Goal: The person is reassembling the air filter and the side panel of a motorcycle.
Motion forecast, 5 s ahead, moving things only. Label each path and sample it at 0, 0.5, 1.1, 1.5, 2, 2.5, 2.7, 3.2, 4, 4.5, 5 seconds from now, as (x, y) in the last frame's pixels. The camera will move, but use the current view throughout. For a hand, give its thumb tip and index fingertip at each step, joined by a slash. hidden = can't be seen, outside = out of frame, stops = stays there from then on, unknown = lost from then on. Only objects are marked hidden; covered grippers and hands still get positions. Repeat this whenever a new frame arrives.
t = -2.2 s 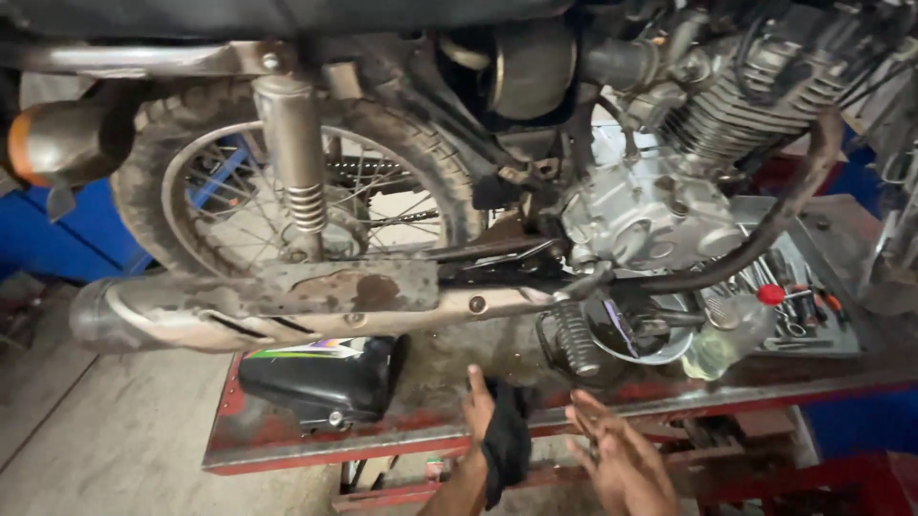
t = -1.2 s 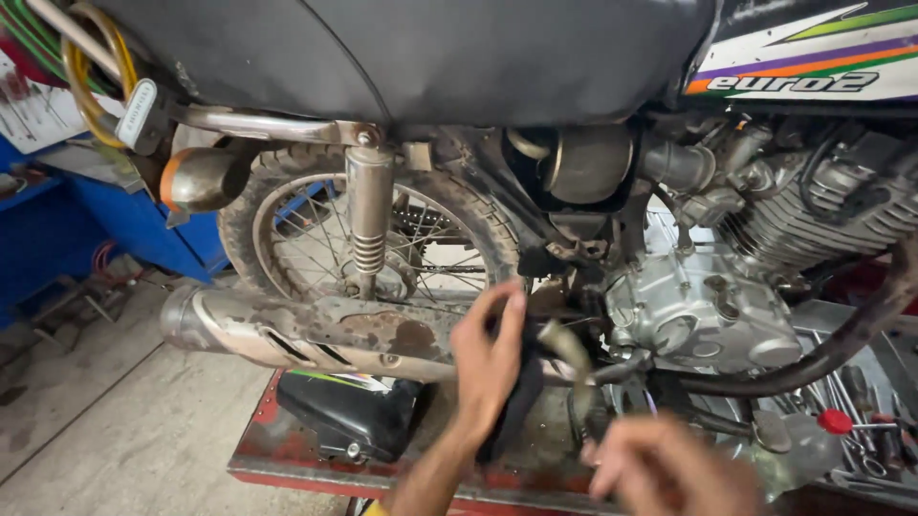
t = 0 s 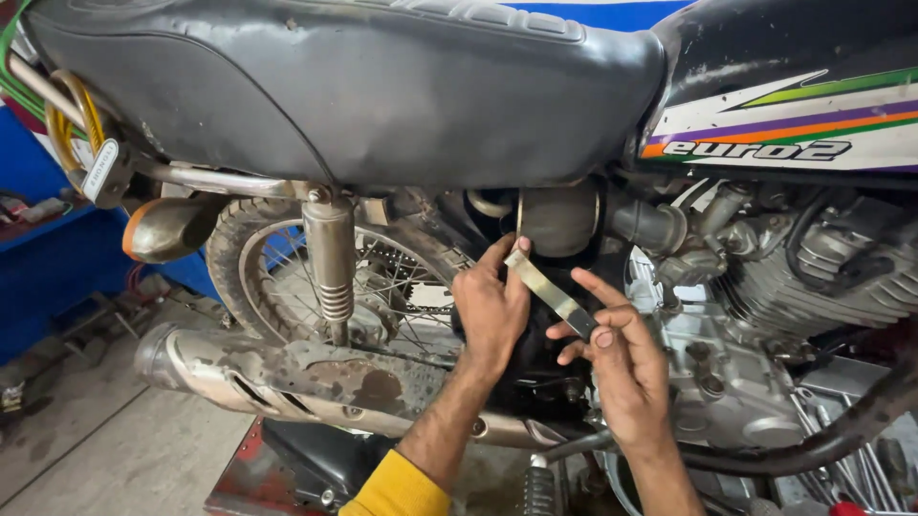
black cleaning rag: (539, 337) (523, 351) (512, 342) (503, 347) (508, 344) (516, 348) (515, 347) (509, 345) (513, 342) (507, 349) (513, 345)
curved metal spring clip: (549, 291) (516, 254) (497, 254) (522, 258) (515, 296) (509, 313) (518, 317) (515, 289) (515, 276) (488, 238) (491, 236)
left hand: (522, 243)/(521, 235) (517, 248)/(523, 241) (510, 245)/(516, 258) (508, 247)/(506, 237) (513, 248)/(503, 239) (513, 250)/(509, 242) (513, 249)/(508, 241) (507, 250)/(502, 239) (505, 251)/(509, 248) (498, 255)/(505, 247) (501, 262)/(507, 247)
right hand: (602, 336)/(590, 325) (530, 317)/(533, 318) (564, 273)/(555, 277) (582, 279)/(569, 284) (575, 295)/(574, 301) (560, 267)/(560, 269) (585, 264)/(585, 257) (566, 301)/(578, 272) (527, 320)/(539, 327) (489, 260)/(497, 248) (491, 261)/(504, 257)

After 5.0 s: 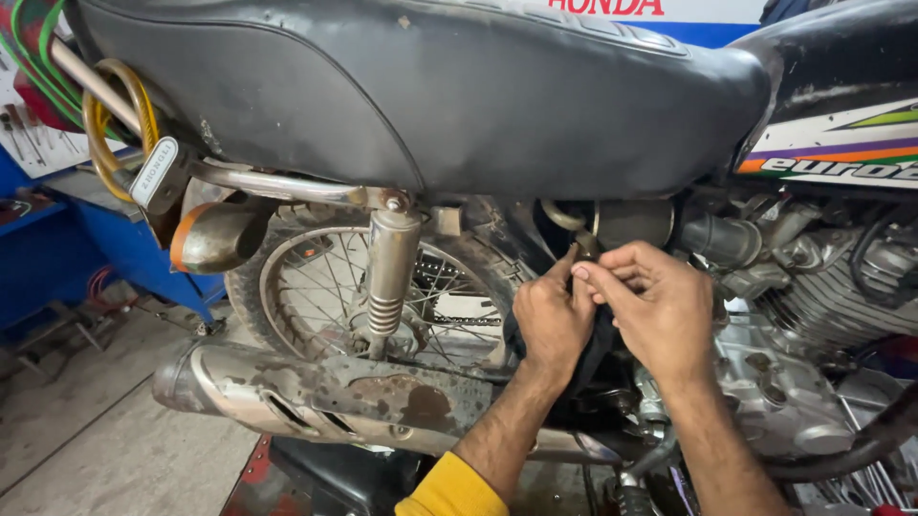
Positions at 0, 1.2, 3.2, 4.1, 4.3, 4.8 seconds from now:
black cleaning rag: (591, 355) (608, 374) hidden outside outside outside
left hand: (577, 271)/(579, 256) (604, 258)/(600, 266) outside outside outside outside
right hand: (588, 271)/(599, 267) (636, 304)/(682, 253) unknown

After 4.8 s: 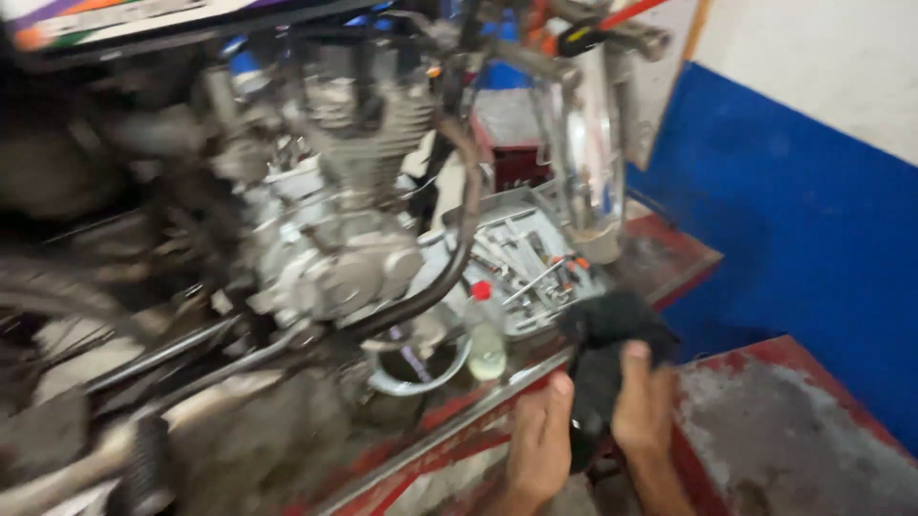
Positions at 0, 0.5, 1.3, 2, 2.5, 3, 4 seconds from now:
black cleaning rag: (617, 340) (351, 495) outside outside outside outside (317, 503)
black plastic air filter cover: (588, 416) outside outside outside outside (377, 506) outside
left hand: (556, 375)/(555, 411) (355, 476)/(419, 472) (247, 462)/(297, 454) (332, 456)/(368, 471) outside/(398, 482) outside/(420, 512) outside/(316, 498)
right hand: (639, 354)/(638, 321) (433, 450)/(431, 417) outside outside/(466, 478) (426, 493)/(429, 463) outside outside/(376, 492)

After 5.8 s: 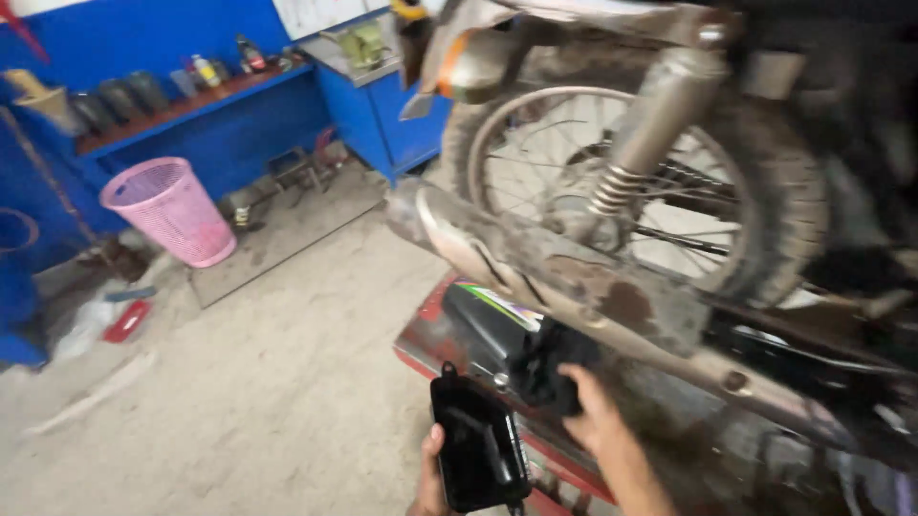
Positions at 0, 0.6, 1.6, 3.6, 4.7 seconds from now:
black cleaning rag: (549, 367) (468, 315) (468, 315) outside outside
black plastic air filter cover: hidden (557, 394) (587, 448) (592, 423) (592, 423)
right hand: (559, 369)/(559, 366) (648, 493)/(627, 480) (604, 487)/(615, 469) (575, 510)/(591, 501) outside

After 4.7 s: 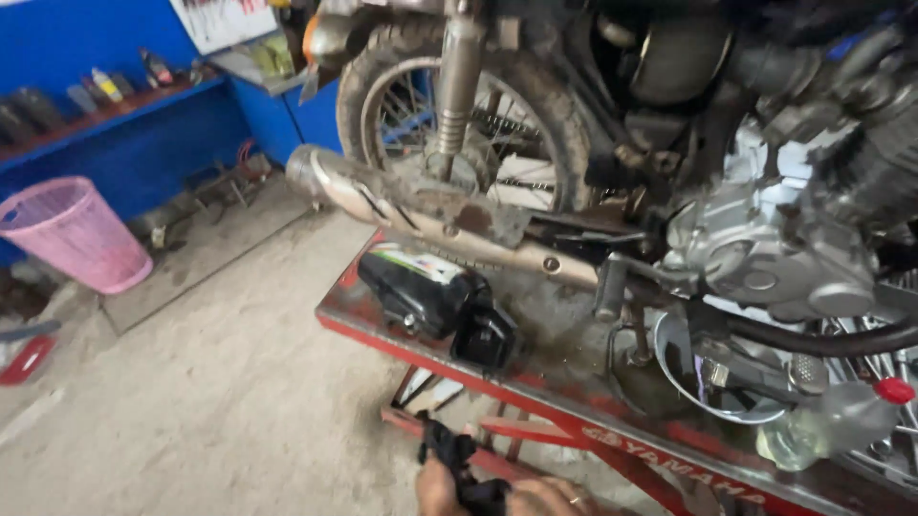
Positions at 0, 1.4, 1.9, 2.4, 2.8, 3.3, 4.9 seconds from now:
black cleaning rag: (459, 466) (451, 398) (451, 401) (531, 414) (592, 394) (595, 398) (490, 450)
black rubber gasket ring: (634, 376) (600, 336) (596, 332) (586, 358) (597, 423) (604, 439) (560, 461)
left hand: (439, 426)/(460, 444) (434, 370)/(442, 388) (437, 371)/(448, 390) (509, 379)/(540, 384) (591, 382)/(601, 387) (577, 359)/(584, 364) (461, 406)/(490, 406)
right hand: (536, 501)/(531, 493) (600, 320)/(609, 317) (592, 321)/(600, 316) (577, 363)/(580, 359) (577, 413)/(580, 415) (608, 451)/(611, 444) (566, 476)/(571, 477)

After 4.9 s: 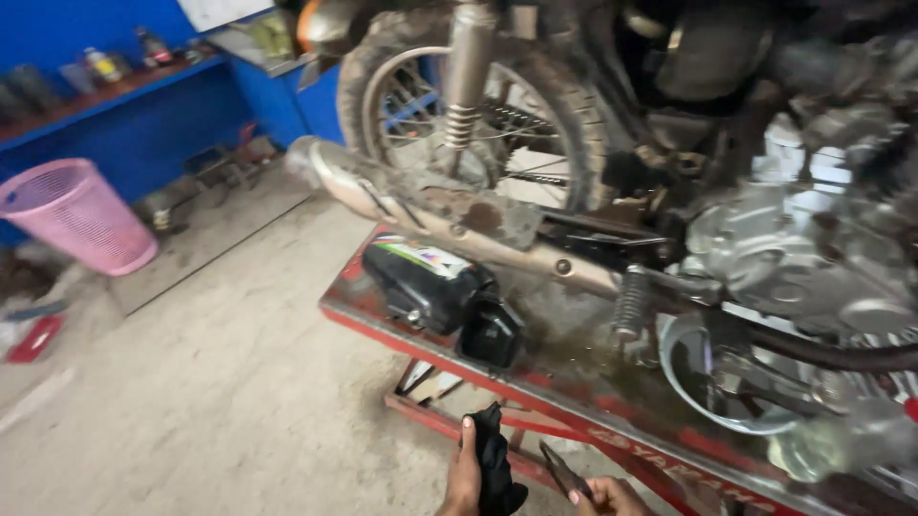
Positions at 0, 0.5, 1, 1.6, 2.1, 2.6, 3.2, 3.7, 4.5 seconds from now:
black cleaning rag: (493, 462) (396, 477) (290, 501) outside outside outside outside outside outside
black rubber gasket ring: (564, 470) (459, 462) (332, 478) (263, 483) (267, 507) outside outside outside outside
left hand: (464, 417)/(494, 416) (356, 445)/(393, 455) (236, 477)/(279, 494) outside outside outside outside outside outside
right hand: (572, 493)/(577, 494) (463, 478)/(471, 475) (338, 459)/(353, 465) (271, 462)/(287, 460) (275, 475)/(286, 477) (268, 512)/(283, 504) outside outside outside

